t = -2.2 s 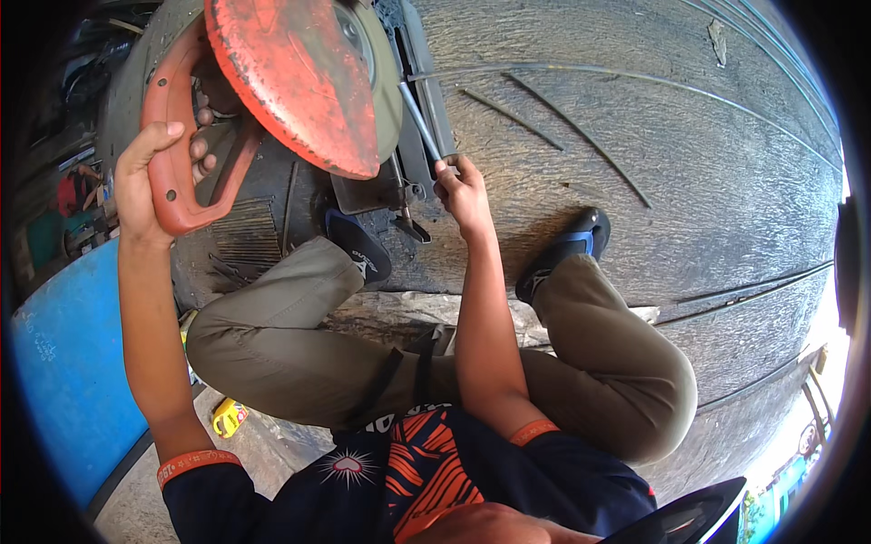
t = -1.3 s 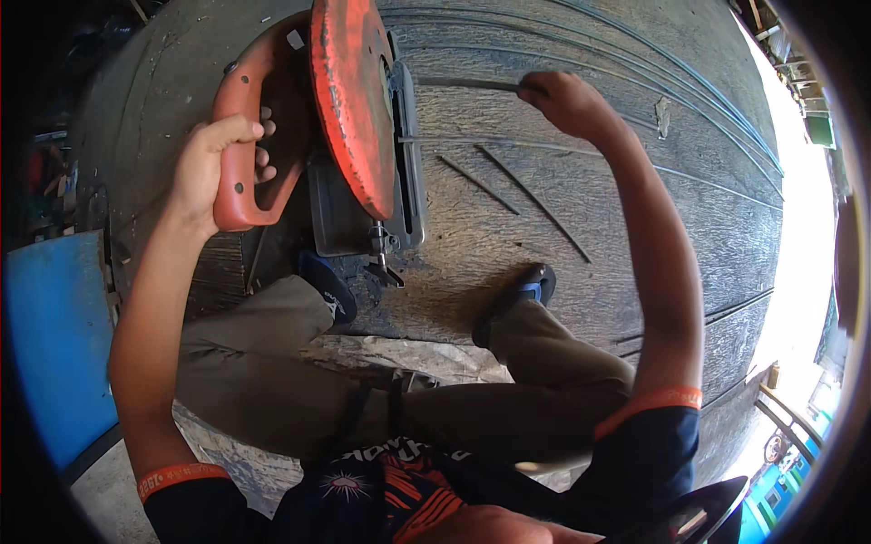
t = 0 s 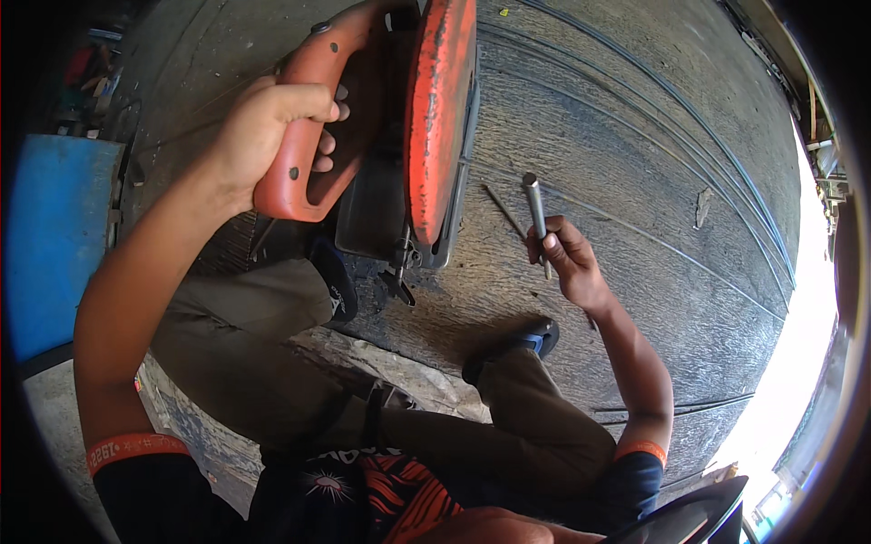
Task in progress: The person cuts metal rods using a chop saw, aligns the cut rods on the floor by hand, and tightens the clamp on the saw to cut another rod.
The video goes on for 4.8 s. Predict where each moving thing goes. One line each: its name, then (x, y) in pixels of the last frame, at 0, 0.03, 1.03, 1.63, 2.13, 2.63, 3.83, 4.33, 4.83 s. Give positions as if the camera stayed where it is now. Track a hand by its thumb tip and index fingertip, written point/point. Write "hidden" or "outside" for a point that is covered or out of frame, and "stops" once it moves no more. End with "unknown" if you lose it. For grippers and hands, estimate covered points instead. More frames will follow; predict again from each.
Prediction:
red chop saw: (401, 129) (401, 128) (406, 131) (391, 146) (372, 154) (380, 156) stops
short gray metal rod: (540, 228) (538, 226) (530, 203) (552, 220) (548, 216) (550, 211) stops
left hand: (330, 105)/(339, 98) (330, 105)/(338, 98) (322, 103)/(335, 95) (284, 88)/(295, 74) (267, 78)/(278, 75) (277, 76)/(289, 80) (282, 81)/(290, 83) stops
right hand: (545, 239)/(530, 241) (544, 238)/(528, 240) (537, 221)/(537, 219) (521, 209)/(531, 210) (515, 203)/(526, 205) (514, 198)/(525, 203) stops

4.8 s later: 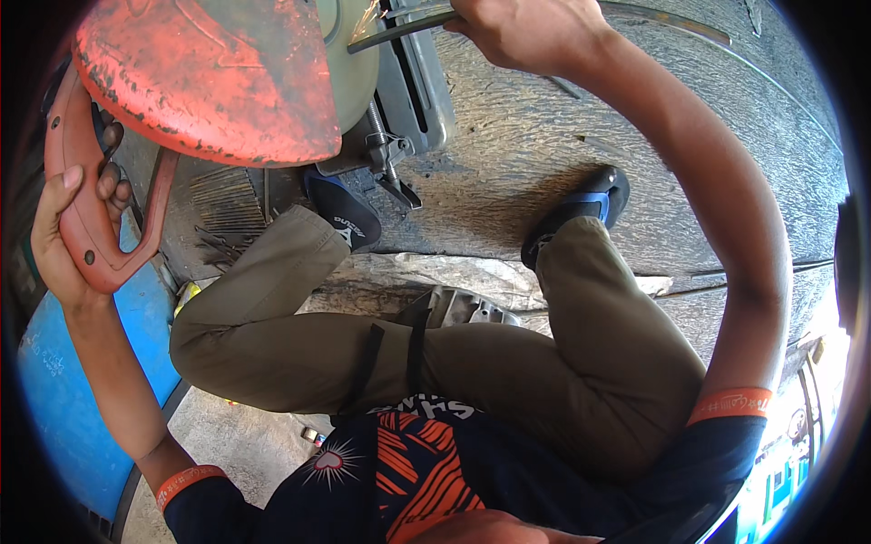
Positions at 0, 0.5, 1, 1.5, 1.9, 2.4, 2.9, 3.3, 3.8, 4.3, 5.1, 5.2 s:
red chop saw: (242, 88) (243, 90) (241, 93) (244, 93) (246, 92) (224, 77) (210, 55) (207, 50) (215, 69) (233, 94) (243, 101) (245, 99)
short gray metal rod: (540, 12) (537, 12) (532, 11) (536, 11) (536, 10) (525, 32) (502, 48) (493, 52) (491, 42) (524, 22) stops
left hand: (70, 164)/(99, 133) (70, 166)/(97, 132) (70, 167)/(96, 134) (70, 164)/(99, 131) (72, 164)/(99, 131) (82, 165)/(108, 117) (90, 161)/(118, 105) (93, 161)/(120, 104) (92, 162)/(124, 112) (85, 159)/(111, 113) (72, 163)/(90, 142) (73, 162)/(90, 143)
right hand: (476, 16)/(489, 14) (474, 15)/(491, 13) (479, 15)/(490, 12) (483, 11)/(483, 2) (478, 11)/(480, 6) (528, 42)/(531, 39) (503, 70)/(500, 73) (502, 68)/(487, 86) (500, 54)/(517, 43) (486, 28)/(494, 23) (459, 18)/(478, 13) (458, 16)/(478, 11)

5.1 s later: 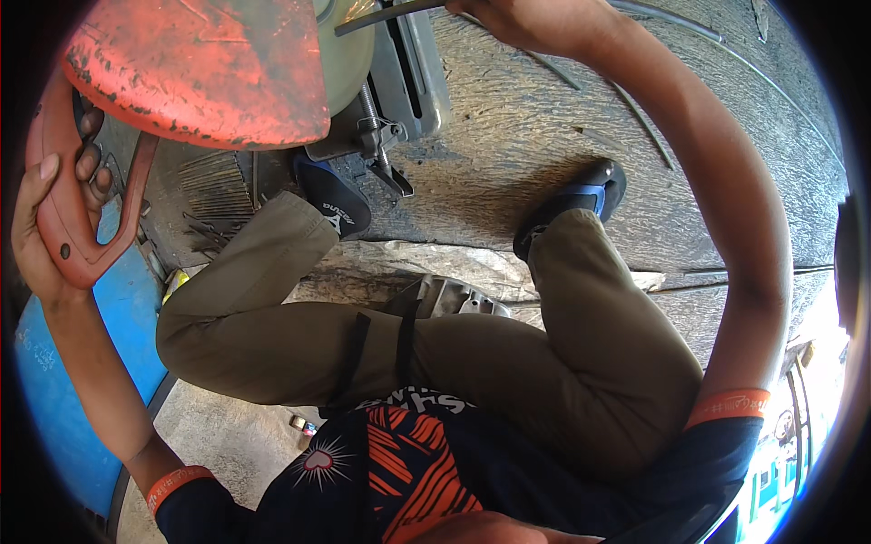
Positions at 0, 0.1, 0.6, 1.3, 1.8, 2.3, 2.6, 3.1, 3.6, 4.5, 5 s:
red chop saw: (231, 82) (234, 79) (233, 81) (231, 84) (233, 86) (232, 88) (233, 87) (233, 86) (234, 87) (215, 61) (185, 62)
short gray metal rod: (531, 4) (533, 5) (531, 10) (523, 10) (521, 15) (525, 14) (526, 14) (530, 14) (530, 13) (570, 24) (193, 517)
left hand: (55, 151)/(73, 128) (55, 150)/(74, 129) (51, 160)/(79, 119) (53, 155)/(82, 115) (52, 157)/(82, 129) (53, 157)/(88, 124) (53, 154)/(88, 120) (54, 156)/(85, 129) (55, 156)/(88, 126) (84, 106)/(114, 73) (188, 495)/(140, 491)
right hand: outside outside (468, 9)/(485, 4) (467, 1)/outside (462, 4)/outside (468, 1)/outside (466, 2)/outside outside outside (570, 50)/(581, 51) (212, 536)/(240, 474)

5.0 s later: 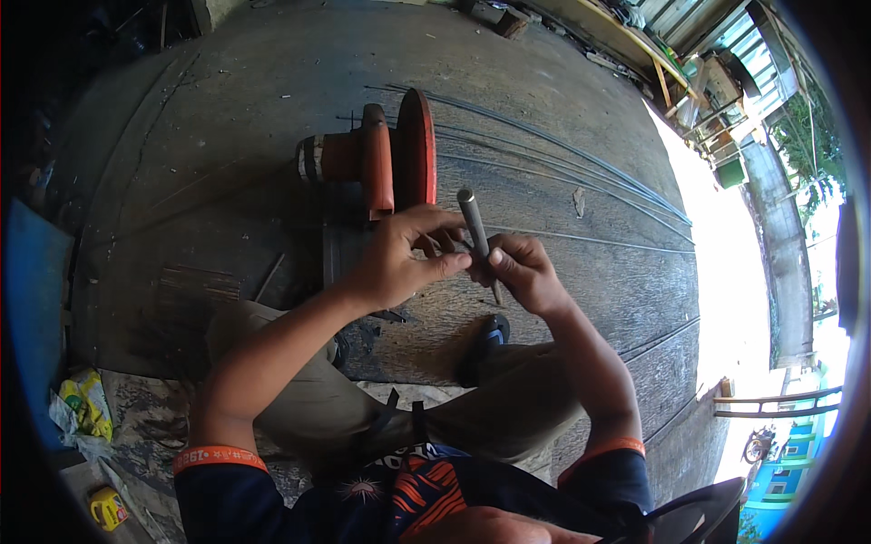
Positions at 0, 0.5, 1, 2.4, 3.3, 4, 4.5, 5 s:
short gray metal rod: (482, 248) (436, 271) (412, 230) (460, 221) (182, 224) (169, 330) (207, 344) (201, 275)
left hand: (462, 259)/(467, 232) (442, 279)/(446, 274) (413, 232)/(418, 222) (340, 183)/(369, 186) (177, 215)/(191, 206) (160, 317)/(169, 323) (201, 336)/(203, 343) (196, 268)/(201, 273)
right hand: (491, 250)/(475, 266) (451, 267)/(430, 293) (422, 316)/(429, 301) (493, 223)/(467, 221) (288, 202)/(271, 215) (186, 331)/(180, 322) (227, 347)/(221, 339) (215, 280)/(212, 275)

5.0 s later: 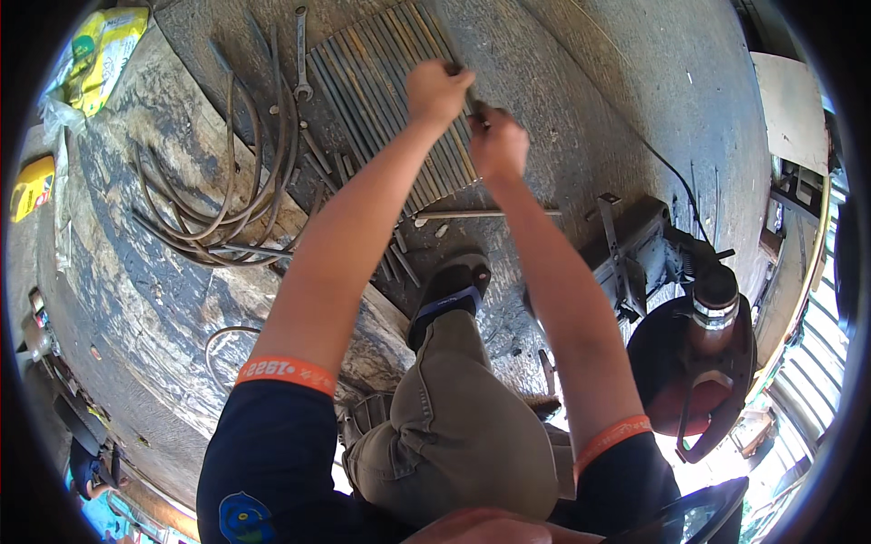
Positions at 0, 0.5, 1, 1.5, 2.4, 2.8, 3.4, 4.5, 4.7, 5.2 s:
short gray metal rod: (470, 98) (482, 96) (491, 114) stops
short brownish metal rod: (487, 214) (487, 214) (487, 214) (486, 218) (500, 224) (510, 217) (511, 211) (520, 174) (517, 168) (505, 177)
left hand: (466, 73)/(456, 81) (482, 100)/(481, 93) (495, 142)/(493, 110) (489, 130)/(487, 91) (480, 124)/(484, 90) stops
right hand: (471, 121)/(472, 108) (498, 131)/(492, 110) (529, 173)/(534, 165) (510, 228)/(516, 215) (509, 267)/(508, 264) (517, 260)/(516, 258) (518, 253)/(517, 255) (521, 218)/(528, 210) (520, 215)/(530, 204) (510, 258)/(515, 249)

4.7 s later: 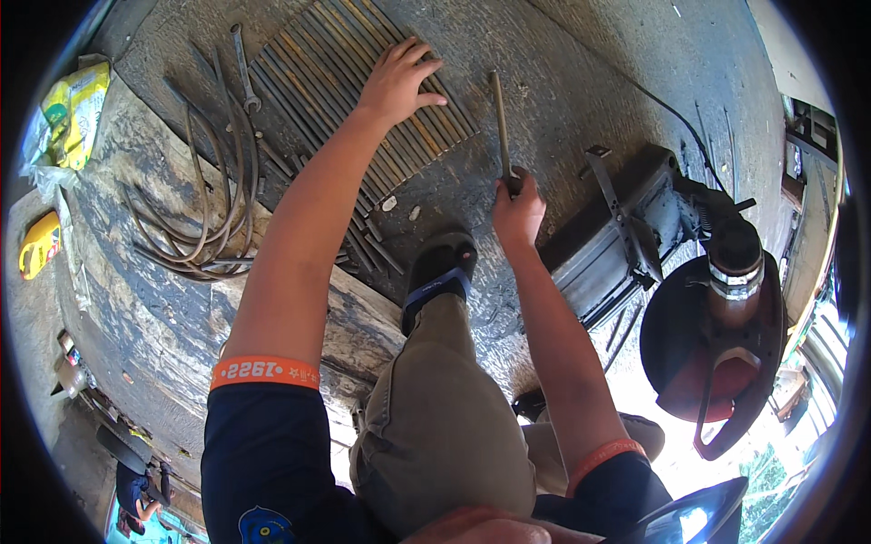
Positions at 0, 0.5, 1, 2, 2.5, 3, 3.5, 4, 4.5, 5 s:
red chop saw: (683, 280) (683, 280) (683, 280) (658, 299) (632, 314) (656, 338) (645, 312) (647, 311) (654, 313) (631, 248)
short brownish metal rod: (504, 133) (491, 145) (443, 121) (443, 121) (443, 121) hidden hidden hidden hidden hidden
left hand: (444, 98)/(439, 59) (444, 98)/(438, 61) (432, 74)/(438, 35) (740, 402)/(765, 384) (741, 414)/(761, 393) (736, 426)/(756, 411) (740, 410)/(762, 392) stops
right hand: (505, 185)/(514, 171) (494, 233)/(499, 222) (498, 347)/(492, 342) (523, 326)/(527, 319) (546, 327)/(538, 314) (550, 360)/(559, 357) (513, 326)/(509, 318) (462, 335)/(461, 327) (551, 330)/(550, 324) (548, 332)/(547, 318)

